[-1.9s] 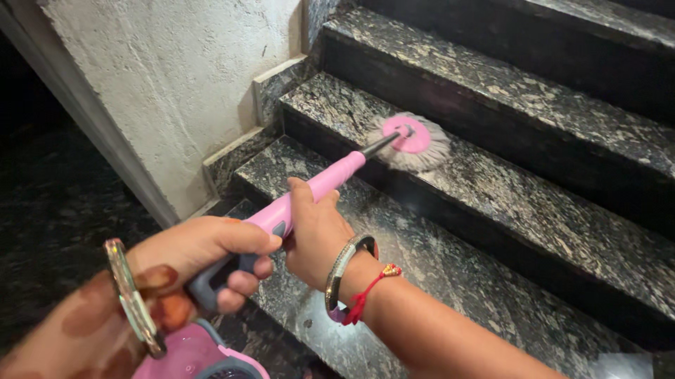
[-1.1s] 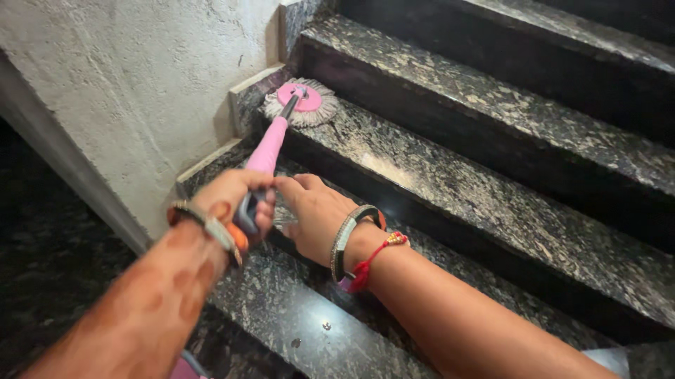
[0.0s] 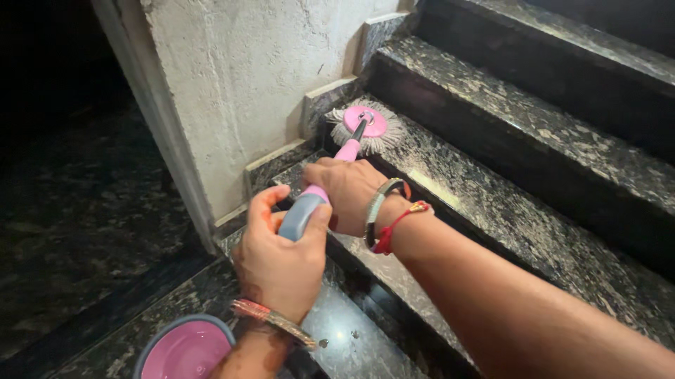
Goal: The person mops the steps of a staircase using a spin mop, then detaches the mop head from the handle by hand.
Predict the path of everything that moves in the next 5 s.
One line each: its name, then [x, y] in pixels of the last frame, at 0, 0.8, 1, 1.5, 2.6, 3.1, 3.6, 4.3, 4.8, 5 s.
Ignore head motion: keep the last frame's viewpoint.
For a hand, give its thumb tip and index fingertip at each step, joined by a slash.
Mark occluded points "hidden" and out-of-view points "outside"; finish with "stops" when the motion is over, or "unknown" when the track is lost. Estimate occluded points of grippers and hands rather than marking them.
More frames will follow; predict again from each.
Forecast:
pink spin mop with grey grip: [347, 154] [356, 169] [381, 179] [470, 219] [431, 181] [342, 144] [285, 152] [265, 151] [341, 138] [358, 144]
left hand: [329, 211]/[293, 192] [257, 242]/[279, 188] [264, 238]/[284, 189] [328, 219]/[335, 172] [284, 134]/[260, 149] [250, 159]/[209, 179] [269, 150]/[215, 176] [254, 161]/[245, 139] [272, 182]/[265, 156] [294, 190]/[288, 163]
right hand: [319, 216]/[314, 191] [289, 218]/[282, 189] [305, 222]/[300, 192] [373, 229]/[376, 209] [356, 182]/[360, 144] [293, 163]/[295, 135] [280, 169]/[281, 139] [257, 175]/[249, 144] [279, 187]/[279, 155] [300, 193]/[298, 161]

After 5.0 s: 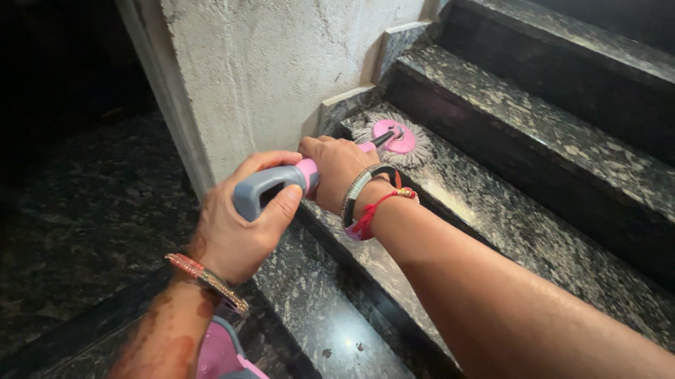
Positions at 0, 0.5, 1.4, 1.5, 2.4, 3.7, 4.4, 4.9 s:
pink spin mop with grey grip: [365, 148] [409, 169] [459, 217] [470, 223] [600, 297] [656, 336] [511, 248] [405, 190]
left hand: [298, 187]/[295, 161] [338, 208]/[336, 179] [334, 219]/[338, 202] [343, 221]/[347, 206] [459, 262]/[458, 248] [521, 271]/[542, 240] [369, 184]/[376, 152] [249, 166]/[247, 125]
right hand: [306, 193]/[306, 162] [343, 206]/[345, 178] [380, 232]/[375, 216] [388, 232]/[385, 218] [493, 280]/[495, 266] [528, 286]/[553, 283] [419, 214]/[425, 203] [328, 182]/[331, 166]

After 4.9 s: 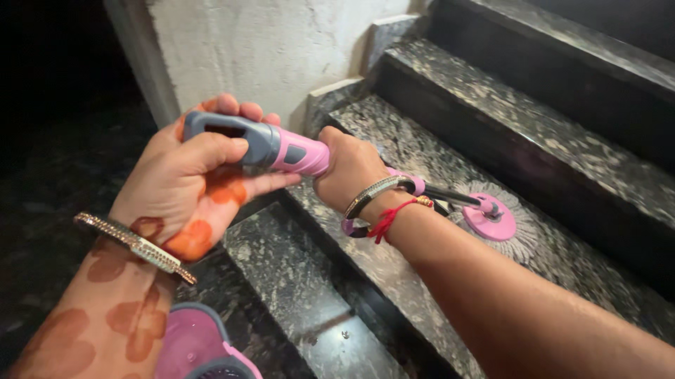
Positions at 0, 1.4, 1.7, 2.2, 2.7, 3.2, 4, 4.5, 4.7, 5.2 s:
pink spin mop with grey grip: [395, 177] [326, 147] [348, 110] [363, 110] [394, 130] [417, 169] [514, 239] [588, 287] [620, 305] [588, 317]
left hand: [238, 147]/[236, 106] [317, 152]/[308, 147] [307, 124]/[295, 117] [347, 146]/[336, 129] [317, 168]/[321, 134] [293, 168]/[303, 132] [385, 213]/[390, 177] [463, 249]/[467, 224] [494, 266]/[500, 247] [548, 307]/[549, 286]
right hand: [319, 169]/[322, 153] [326, 181]/[316, 136] [313, 171]/[294, 109] [334, 165]/[328, 138] [315, 171]/[310, 145] [323, 188]/[324, 167] [416, 234]/[417, 226] [486, 267]/[491, 262] [511, 281]/[515, 272] [560, 328]/[578, 312]

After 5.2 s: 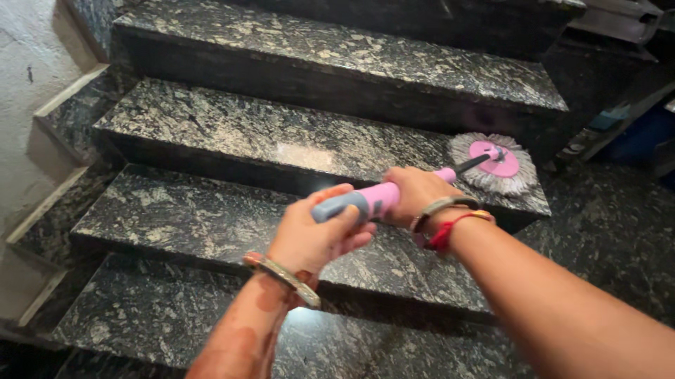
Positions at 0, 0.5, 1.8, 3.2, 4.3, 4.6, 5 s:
pink spin mop with grey grip: [388, 195] [396, 191] [310, 193] outside outside [12, 160] [26, 159]
left hand: [354, 211]/[353, 190] [362, 204]/[355, 176] [119, 224]/[129, 196] outside outside outside outside
right hand: [380, 214]/[386, 191] [382, 214]/[400, 188] [249, 207]/[244, 192] outside outside outside [27, 253]/outside

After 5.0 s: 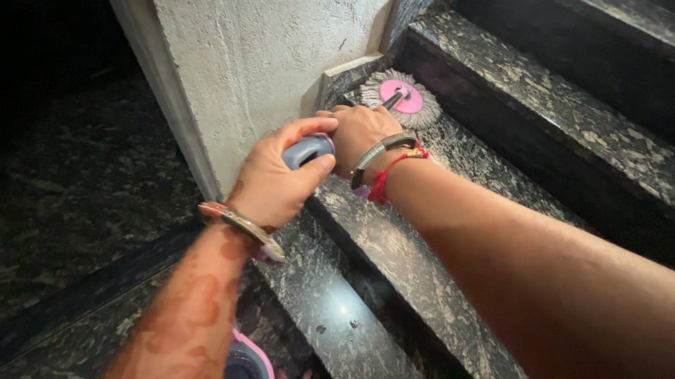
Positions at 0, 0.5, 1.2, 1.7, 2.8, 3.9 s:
pink spin mop with grey grip: [384, 107] [419, 151] [520, 232] [645, 319] outside [530, 238]
left hand: [330, 159]/[331, 125] [310, 175]/[305, 117] [385, 216]/[377, 149] [500, 276]/[498, 234] [548, 298]/[555, 275] [363, 150]/[373, 135]
right hand: [329, 160]/[316, 128] [333, 176]/[325, 159] [426, 228]/[428, 213] [527, 290]/[533, 276] [551, 319]/[580, 306] [426, 200]/[427, 175]

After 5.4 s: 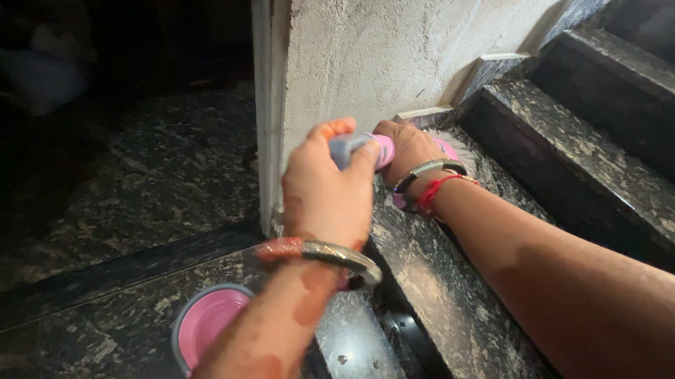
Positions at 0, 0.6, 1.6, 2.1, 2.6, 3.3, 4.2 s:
pink spin mop with grey grip: [385, 149] [414, 148] [450, 150] [485, 173] [513, 203] [565, 256] outside
left hand: [374, 144]/[348, 124] [374, 181]/[357, 167] [417, 190]/[414, 160] [412, 205]/[419, 171] [416, 213]/[429, 183] [434, 231]/[451, 197] [554, 328]/[574, 308]
right hand: [374, 160]/[377, 144] [362, 191]/[363, 159] [404, 193]/[401, 168] [407, 200]/[405, 174] [427, 213]/[418, 190] [457, 243]/[458, 229] [588, 358]/[594, 345]

